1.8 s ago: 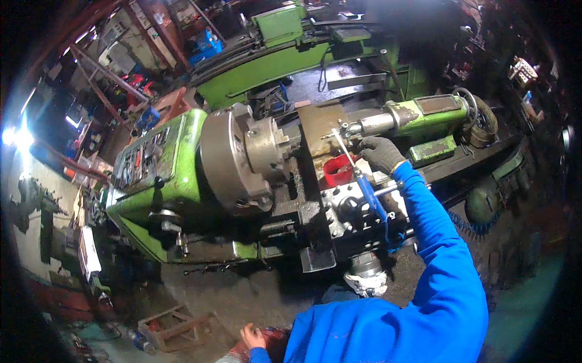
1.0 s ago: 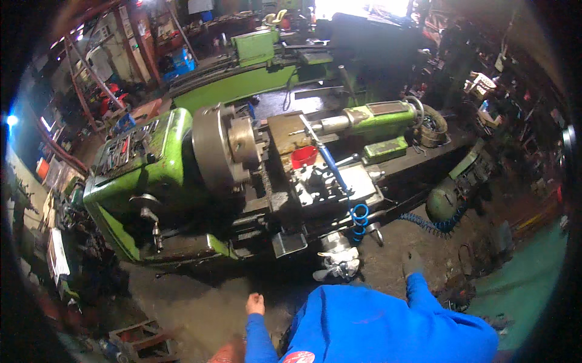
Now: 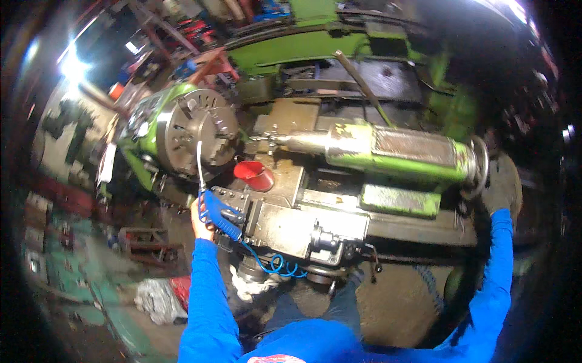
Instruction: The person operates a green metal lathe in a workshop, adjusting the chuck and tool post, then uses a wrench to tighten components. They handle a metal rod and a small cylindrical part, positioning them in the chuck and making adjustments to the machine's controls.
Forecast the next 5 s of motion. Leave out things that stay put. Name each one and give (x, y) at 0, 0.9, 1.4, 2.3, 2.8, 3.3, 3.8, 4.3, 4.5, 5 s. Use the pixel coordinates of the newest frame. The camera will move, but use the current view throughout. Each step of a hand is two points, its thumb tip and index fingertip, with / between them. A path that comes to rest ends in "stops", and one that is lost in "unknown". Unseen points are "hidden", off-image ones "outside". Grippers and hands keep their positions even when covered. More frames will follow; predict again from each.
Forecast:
green lathe tailstock: (405, 156) (400, 154) (400, 158) (398, 161) (395, 154) (386, 152) (386, 149) (383, 149) (378, 149) (383, 147)
metal tailstock handwheel: (476, 168) (469, 163) (475, 167) (478, 165) (476, 165) (467, 160) (467, 161) (466, 158) stops
left hand: (196, 201)/(202, 198) (200, 203)/(205, 200) (222, 202)/(219, 194) (235, 205)/(230, 200) stops
right hand: (485, 181)/(496, 160) (476, 144)/(477, 140) (485, 157)/(498, 150) (495, 160)/(486, 157) (492, 161)/(483, 159) (484, 160)/(476, 161) (485, 157)/(476, 156) (483, 155)/(474, 156) stops

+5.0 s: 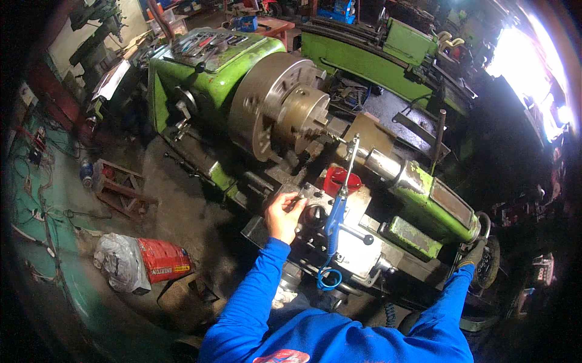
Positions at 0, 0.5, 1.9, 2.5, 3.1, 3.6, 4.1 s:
left hand: (305, 201)/(298, 194) (305, 201)/(297, 195) (240, 276)/(228, 272) (262, 331)/(250, 330) (262, 330)/(256, 329) (235, 298)/(232, 297) (234, 327)/(230, 325)
right hand: (485, 238)/(478, 234) (484, 234)/(478, 230) (467, 252)/(471, 246) (482, 237)/(483, 229) (445, 301)/(443, 296) (317, 321)/(320, 308) (250, 335)/(248, 322)

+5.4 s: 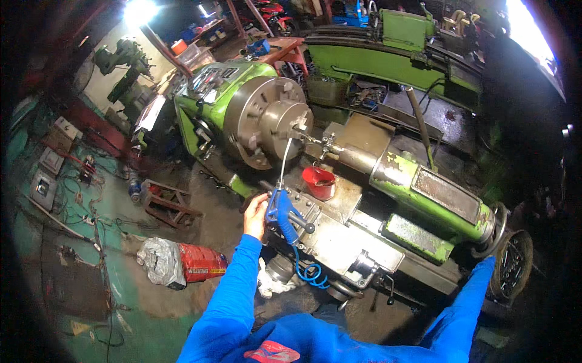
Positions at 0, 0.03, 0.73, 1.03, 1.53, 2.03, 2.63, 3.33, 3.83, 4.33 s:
left hand: (265, 199)/(267, 192) (266, 198)/(268, 191) (264, 196)/(266, 192) (265, 198)/(266, 192) (265, 197)/(269, 192) (248, 235)/(251, 231) (247, 256)/(247, 253) (231, 285)/(231, 285) (233, 297)/(232, 297) (237, 278)/(237, 276)
right hand: (497, 221)/(503, 209) (496, 221)/(503, 207) (501, 209)/(503, 203) (491, 242)/(494, 238) (481, 297)/(476, 292) (443, 316)/(443, 311) (153, 268)/(155, 260) (127, 216)/(128, 207) (152, 205)/(153, 198) (338, 331)/(338, 309)

